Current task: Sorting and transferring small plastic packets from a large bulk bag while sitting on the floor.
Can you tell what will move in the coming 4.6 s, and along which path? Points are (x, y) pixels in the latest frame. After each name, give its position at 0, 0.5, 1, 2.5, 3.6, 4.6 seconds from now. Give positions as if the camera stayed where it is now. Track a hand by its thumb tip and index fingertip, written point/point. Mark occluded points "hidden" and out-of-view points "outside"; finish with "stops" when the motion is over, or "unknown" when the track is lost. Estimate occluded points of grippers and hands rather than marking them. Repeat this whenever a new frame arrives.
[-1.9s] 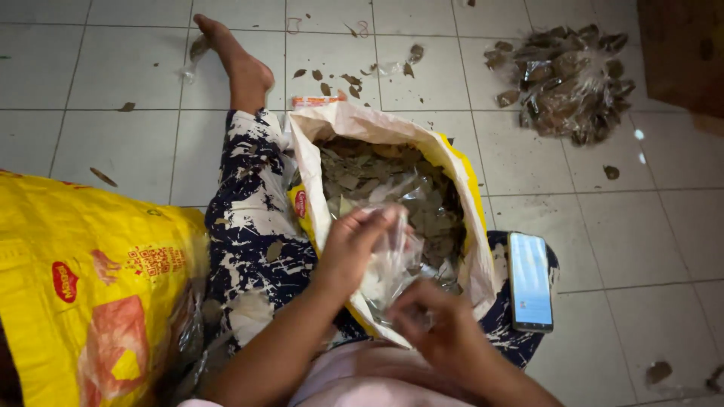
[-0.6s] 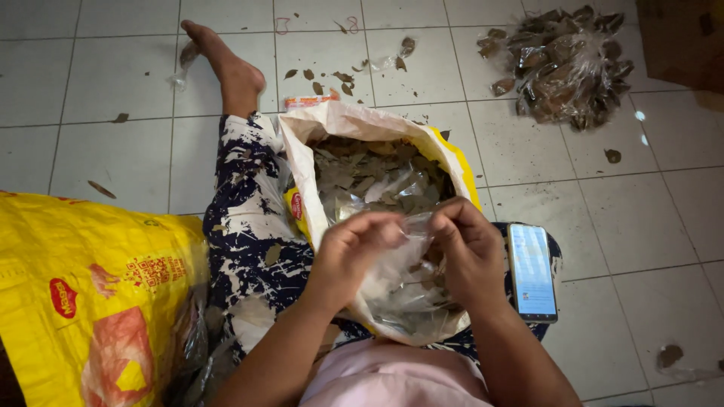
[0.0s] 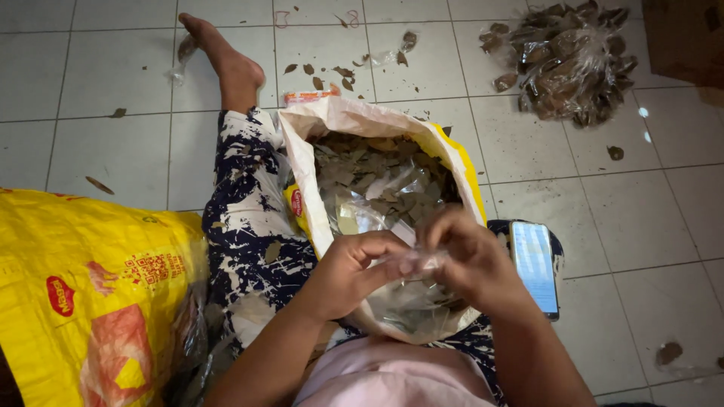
small clear plastic bag: (414, 266) (412, 281) (411, 349) (343, 198) (371, 192) (368, 208)
small bunch of dried bay leaves: hidden hidden hidden hidden (425, 193) (411, 210)
left hand: (415, 268)/(421, 263) (409, 288)/(409, 277) (417, 353)/(432, 340) (367, 202)/(358, 212) (396, 208)/(393, 215) (400, 223)/(394, 220)
right hand: (422, 263)/(434, 249) (428, 320)/(439, 273) (472, 370)/(475, 371) (427, 218)/(426, 191) (412, 206)/(439, 173) (435, 205)/(435, 200)

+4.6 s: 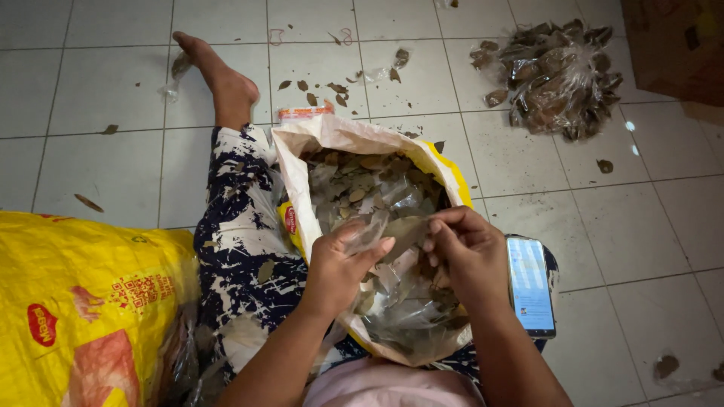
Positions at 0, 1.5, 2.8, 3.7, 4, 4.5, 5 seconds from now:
small clear plastic bag: (364, 232) (361, 234) (369, 270) (382, 287) (394, 288) (391, 315) (398, 293)
small bunch of dried bay leaves: (407, 232) (404, 250) (434, 267) (412, 330) (472, 324) (434, 331) (424, 288)
left hand: (397, 246)/(390, 244) (391, 254)/(391, 237) (385, 283)/(387, 264) (389, 292)/(399, 283) (392, 284)/(401, 285) (397, 299)/(407, 290) (393, 301)/(405, 292)
right hand: (431, 227)/(431, 222) (417, 244)/(415, 247) (455, 265)/(453, 252) (421, 326)/(409, 308) (506, 331)/(501, 306) (479, 337)/(469, 323) (447, 291)/(443, 289)

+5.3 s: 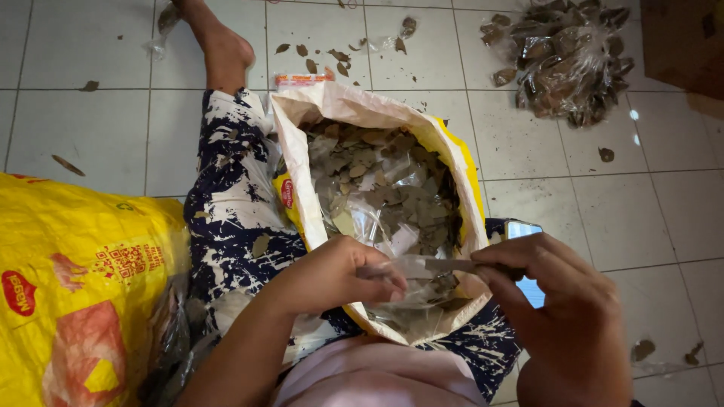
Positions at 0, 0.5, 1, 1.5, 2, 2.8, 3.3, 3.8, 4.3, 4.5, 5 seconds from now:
small clear plastic bag: (405, 269) (400, 269) (417, 270) (408, 288) (397, 302) (379, 218) (377, 213) (363, 213) (338, 229) (343, 233) (402, 324)
left hand: (398, 297)/(406, 292) (395, 291)/(403, 282) (399, 299)/(409, 290) (392, 322)/(397, 309) (383, 320)/(384, 305) (402, 254)/(397, 236) (394, 254)/(392, 250) (390, 245)/(388, 244) (401, 261)/(400, 257) (405, 291)/(404, 282) (382, 316)/(398, 318)
right hand: (470, 274)/(473, 261) (477, 266)/(476, 254) (476, 276)/(474, 275) (453, 293)/(426, 270) (434, 299)/(407, 291) (423, 244)/(427, 239) (405, 251)/(409, 252) (407, 250)/(417, 249) (407, 253)/(399, 234) (392, 257)/(404, 258) (420, 309)/(414, 313)

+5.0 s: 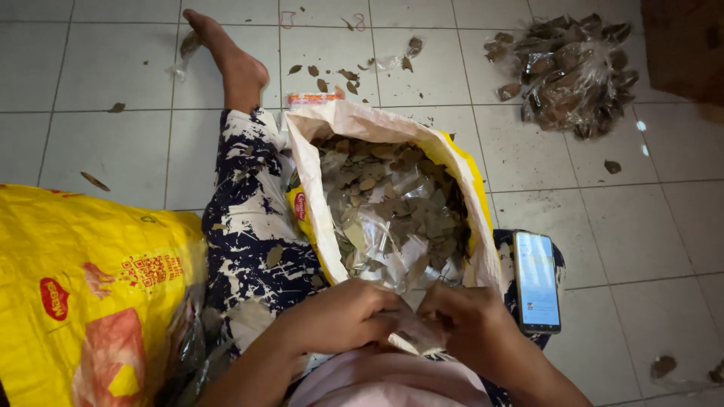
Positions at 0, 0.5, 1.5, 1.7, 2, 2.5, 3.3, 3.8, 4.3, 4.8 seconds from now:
small clear plastic bag: (413, 331) (353, 236) (381, 199) (391, 203) (393, 209) (373, 200) (379, 204) (394, 232) (398, 249) (403, 257)
small bunch of dried bay leaves: hidden hidden (419, 216) (423, 220) (426, 215) (401, 231) (406, 231) (469, 230) (431, 237) (422, 250)
left hand: (393, 323)/(409, 326) (362, 257)/(373, 249) (393, 227)/(392, 224) (400, 237)/(395, 226) (397, 244)/(393, 237) (386, 223)/(384, 237) (395, 239)/(387, 242) (402, 252)/(403, 237) (407, 270)/(405, 252) (410, 283)/(409, 267)
right hand: (430, 317)/(424, 321) (381, 169)/(375, 162) (408, 230)/(413, 229) (405, 229)/(417, 235) (418, 223)/(425, 232) (395, 246)/(400, 252) (409, 232)/(414, 224) (472, 236)/(481, 227) (441, 247)/(441, 226) (437, 251)/(432, 235)

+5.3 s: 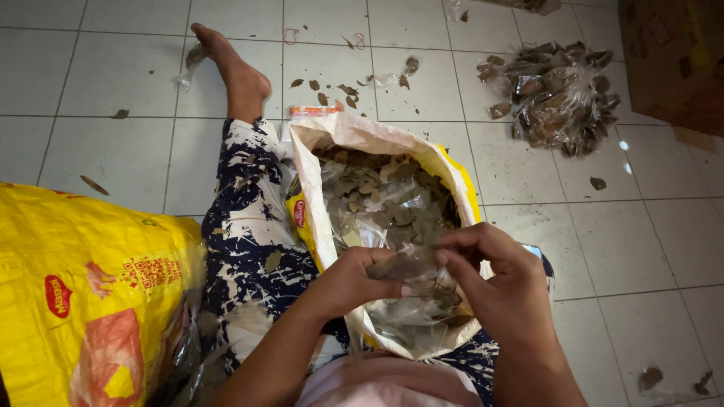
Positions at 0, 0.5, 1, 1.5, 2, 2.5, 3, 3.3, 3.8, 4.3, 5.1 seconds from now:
small clear plastic bag: (405, 266) (404, 271) (407, 278) (443, 231) (454, 262) (461, 251) (412, 230) (373, 245) (400, 263) (402, 265) (373, 280)
left hand: (409, 294)/(412, 279) (404, 300)/(410, 283) (407, 301)/(413, 283) (419, 271)/(433, 255) (457, 297)/(463, 261) (493, 284)/(457, 309) (427, 228)/(441, 240) (365, 196)/(385, 164) (411, 241)/(404, 198) (406, 260)/(405, 284) (404, 271)/(393, 279)
right hand: (437, 254)/(439, 245) (434, 262)/(427, 250) (438, 268)/(430, 256) (473, 231)/(470, 228) (472, 282)/(474, 261) (511, 262)/(501, 255) (496, 236)/(509, 187) (410, 267)/(421, 232) (405, 272)/(405, 247) (430, 280)/(427, 253) (420, 271)/(424, 258)

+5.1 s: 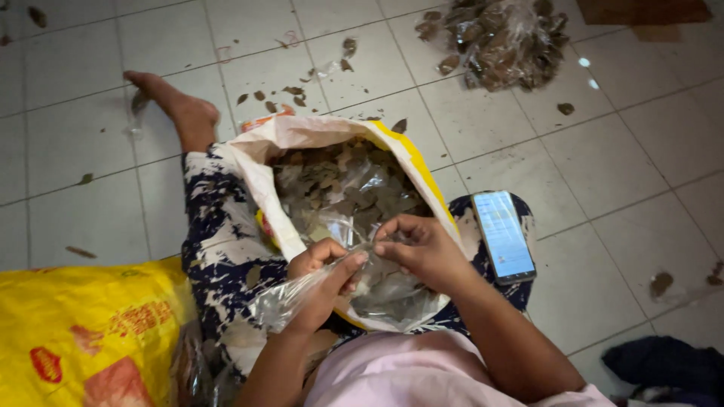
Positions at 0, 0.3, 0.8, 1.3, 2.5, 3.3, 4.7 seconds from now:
small clear plastic bag: (334, 271) (353, 257) (328, 272) (323, 275) (324, 269) (341, 252) (340, 231)
left hand: (362, 255)/(354, 265) (352, 257)/(368, 261) (359, 256)/(354, 251) (344, 253)/(345, 255) (357, 253)/(352, 254) (358, 259)/(350, 262) (359, 253)/(357, 247)
right hand: (376, 250)/(379, 237) (388, 220)/(396, 237) (366, 257)/(368, 241) (403, 217)/(401, 200) (375, 248)/(381, 234) (362, 255)/(365, 241) (368, 238)/(367, 233)

